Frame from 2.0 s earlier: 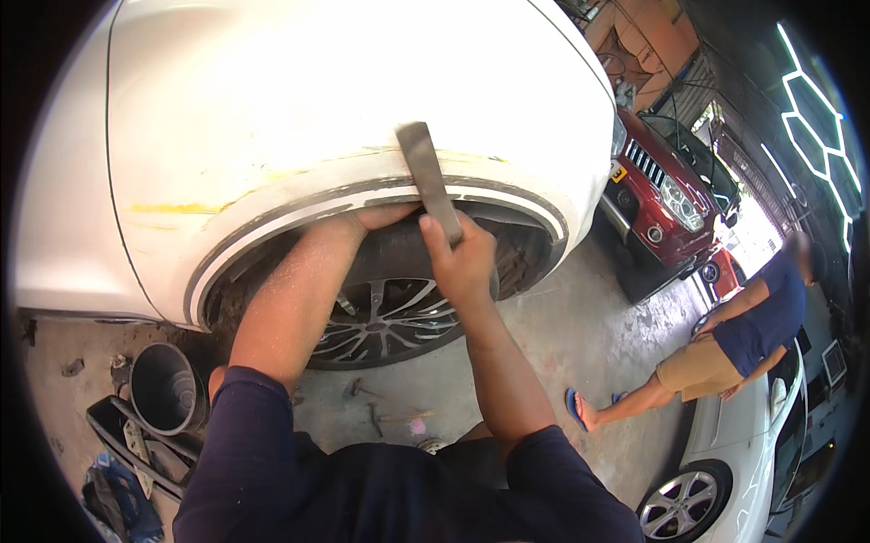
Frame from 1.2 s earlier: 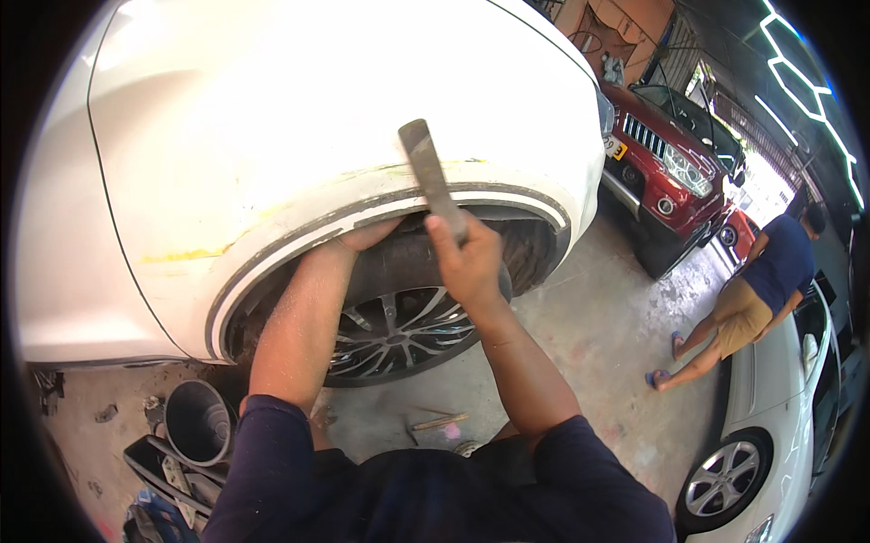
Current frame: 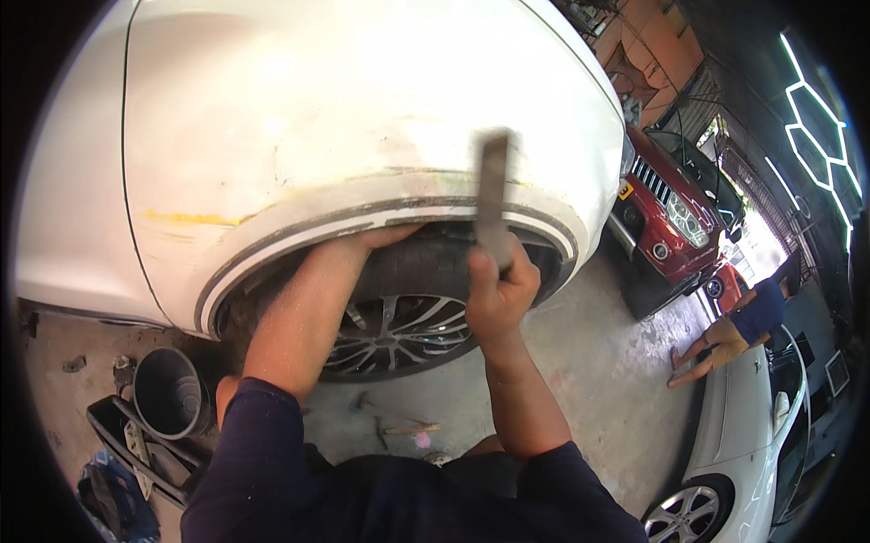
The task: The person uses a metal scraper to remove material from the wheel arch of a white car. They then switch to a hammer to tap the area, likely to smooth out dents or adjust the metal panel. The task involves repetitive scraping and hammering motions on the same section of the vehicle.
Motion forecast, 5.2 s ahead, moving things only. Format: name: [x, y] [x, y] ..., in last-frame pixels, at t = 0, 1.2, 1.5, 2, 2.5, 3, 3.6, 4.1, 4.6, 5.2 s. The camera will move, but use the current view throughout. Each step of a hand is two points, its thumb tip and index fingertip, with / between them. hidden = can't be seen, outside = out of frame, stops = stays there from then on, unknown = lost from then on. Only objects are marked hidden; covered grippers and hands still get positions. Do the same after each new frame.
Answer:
flat curved metal bar (body spoon): [492, 197] [449, 205] [530, 235] [439, 219] [429, 239] [428, 246] [430, 236] [406, 218] [379, 231] [414, 231]
left hand: [375, 154]/[415, 151] [411, 170]/[434, 177] [391, 172]/[419, 163] [403, 161]/[436, 168] [370, 149]/[411, 154] [377, 150]/[418, 157] [348, 157]/[395, 154] [334, 161]/[378, 156] [322, 167]/[371, 162] [360, 159]/[407, 162]
right hand: [462, 247]/[467, 249] [454, 247]/[463, 256] [508, 279]/[498, 281] [444, 269]/[459, 263] [437, 266]/[449, 261] [438, 265]/[448, 259] [411, 280]/[420, 270] [407, 278]/[414, 271] [392, 281]/[401, 272] [411, 277]/[421, 265]

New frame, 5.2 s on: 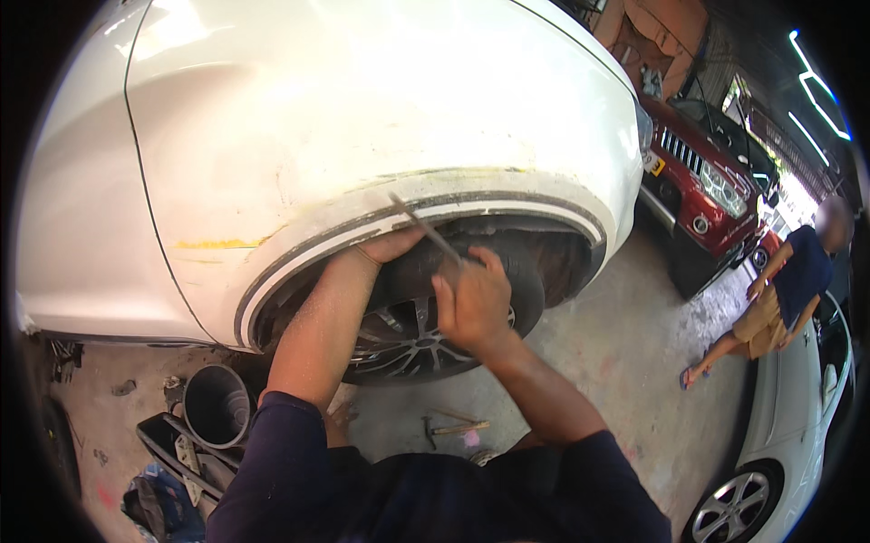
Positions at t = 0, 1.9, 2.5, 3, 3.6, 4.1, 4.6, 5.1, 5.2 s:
flat curved metal bar (body spoon): [431, 232] [453, 217] [464, 232] [503, 239] [546, 314] [492, 377] [511, 297] [451, 212] [483, 219]
left hand: [373, 170]/[420, 166] [468, 195]/[478, 186] [417, 166]/[452, 166] [474, 193]/[478, 181] [414, 178]/[442, 177] [370, 180]/[407, 183] [375, 166]/[418, 153] [388, 169]/[426, 159] [383, 169]/[423, 161]
right hand: [433, 277]/[443, 265] [449, 257]/[453, 264] [452, 258]/[457, 264] [474, 249]/[481, 261] [501, 308]/[504, 316] [475, 404]/[482, 405] [491, 325]/[489, 317] [454, 256]/[470, 260] [456, 255]/[471, 256]

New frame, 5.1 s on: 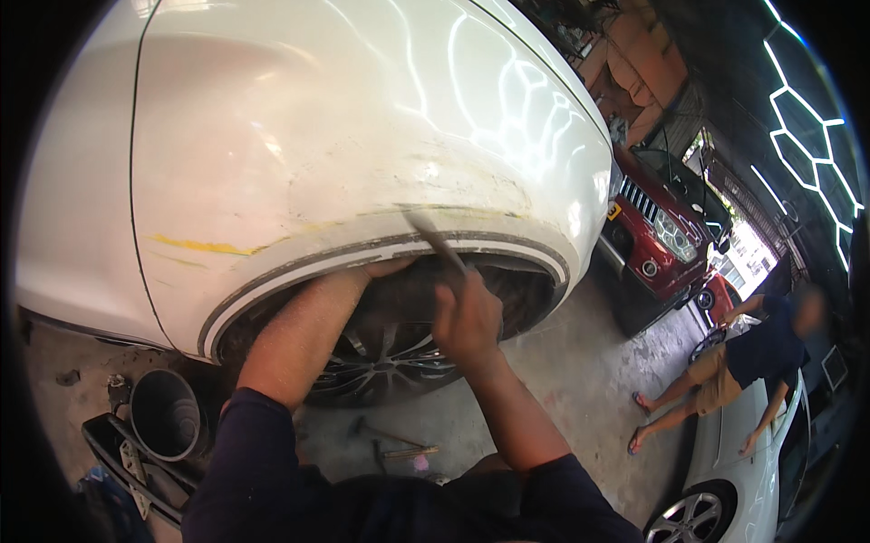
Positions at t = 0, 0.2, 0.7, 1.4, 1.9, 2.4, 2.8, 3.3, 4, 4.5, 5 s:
flat curved metal bar (body spoon): [439, 244] [472, 256] [451, 242] [410, 230] [414, 225] [437, 232] [436, 226] [471, 235] [525, 172] [471, 184] [429, 215]
left hand: [375, 191]/[415, 188] [373, 191]/[413, 189] [352, 194]/[391, 187] [381, 222]/[396, 211] [355, 192]/[393, 191] [396, 207]/[411, 201] [371, 178]/[415, 173] [370, 184]/[414, 180] [358, 182]/[409, 174] unknown
right hand: [438, 287]/[452, 292] [444, 287]/[457, 289] [423, 284]/[438, 286] [405, 286]/[419, 280] [408, 278]/[421, 270] [421, 276]/[432, 275] [431, 273]/[443, 273] [462, 279]/[463, 279] [534, 231]/[551, 240] [503, 208]/[533, 201] [495, 184]/[507, 187]

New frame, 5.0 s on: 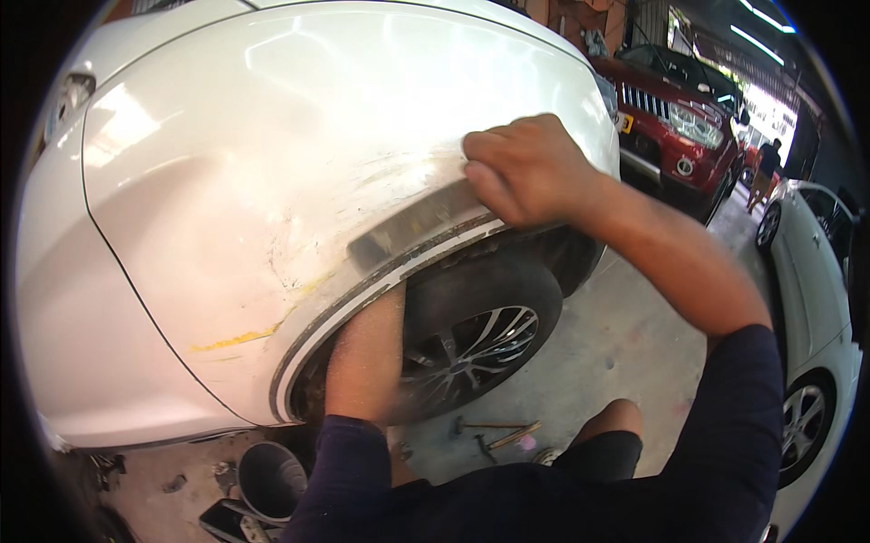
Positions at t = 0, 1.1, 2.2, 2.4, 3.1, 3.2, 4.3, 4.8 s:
flat curved metal bar (body spoon): [419, 224] [582, 138] [580, 361] [591, 348] [524, 171] [482, 167] [431, 197] [439, 196]
right hand: [467, 164]/[485, 159] [610, 149]/[618, 180] [595, 367]/[594, 390] [606, 356]/[604, 378] [542, 241]/[560, 219] [518, 229]/[539, 207] [465, 238]/[499, 216] [470, 229]/[501, 202]

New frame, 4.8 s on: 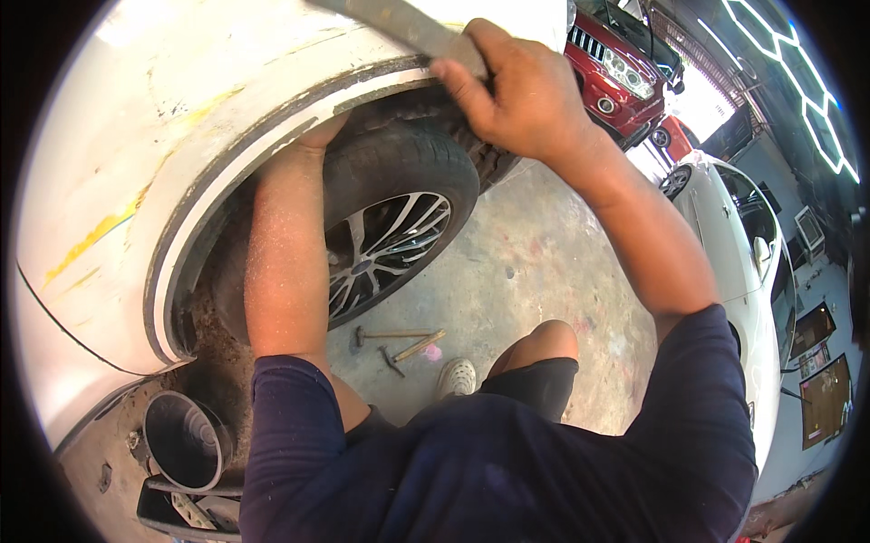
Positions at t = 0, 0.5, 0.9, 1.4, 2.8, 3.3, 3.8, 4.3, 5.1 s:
flat curved metal bar (body spoon): [405, 23] [416, 27] outside outside [465, 28] [451, 38] [413, 44] [380, 80] [343, 84]
left hand: [258, 55]/[307, 24] [284, 52]/[331, 24] [294, 59]/[337, 33] [275, 67]/[324, 35] [343, 51]/[379, 31] [339, 57]/[370, 46] [257, 65]/[305, 35] [260, 49]/[299, 27] unknown
right hand: [440, 66]/[480, 47] [465, 59]/[500, 45] [470, 56]/[505, 40] [472, 53]/[508, 37] [502, 73]/[523, 52] [496, 83]/[514, 68] [461, 86]/[485, 72] [448, 91]/[462, 65] [436, 99]/[459, 71]

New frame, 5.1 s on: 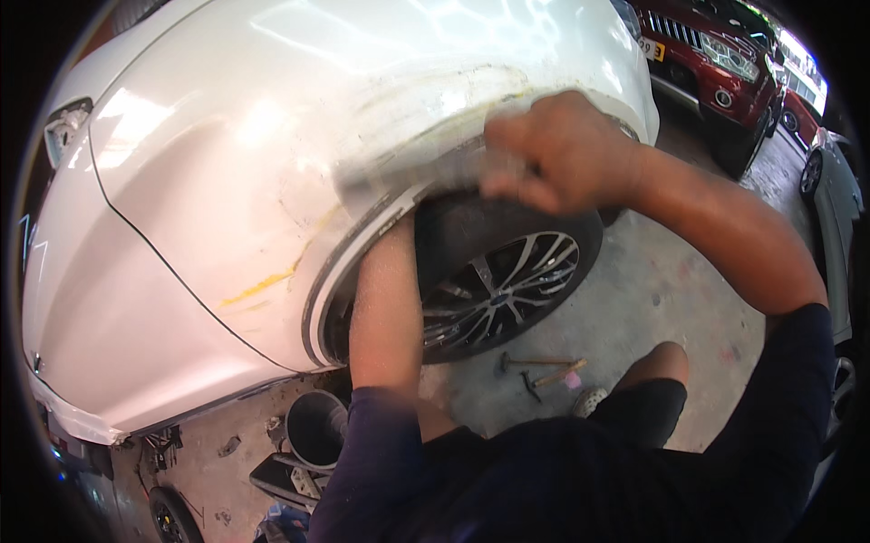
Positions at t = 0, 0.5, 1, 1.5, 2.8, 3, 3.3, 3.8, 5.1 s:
flat curved metal bar (body spoon): [419, 175] [420, 108] [560, 91] [465, 106] [407, 164] [414, 229] [363, 161] [399, 164] [548, 308]
right hand: [491, 171]/[509, 137] [489, 135]/[514, 100] [506, 136]/[524, 96] [511, 149]/[535, 114] [462, 198]/[490, 162] [466, 222]/[486, 180] [440, 207]/[456, 165] [462, 198]/[484, 161] [541, 317]/[527, 320]

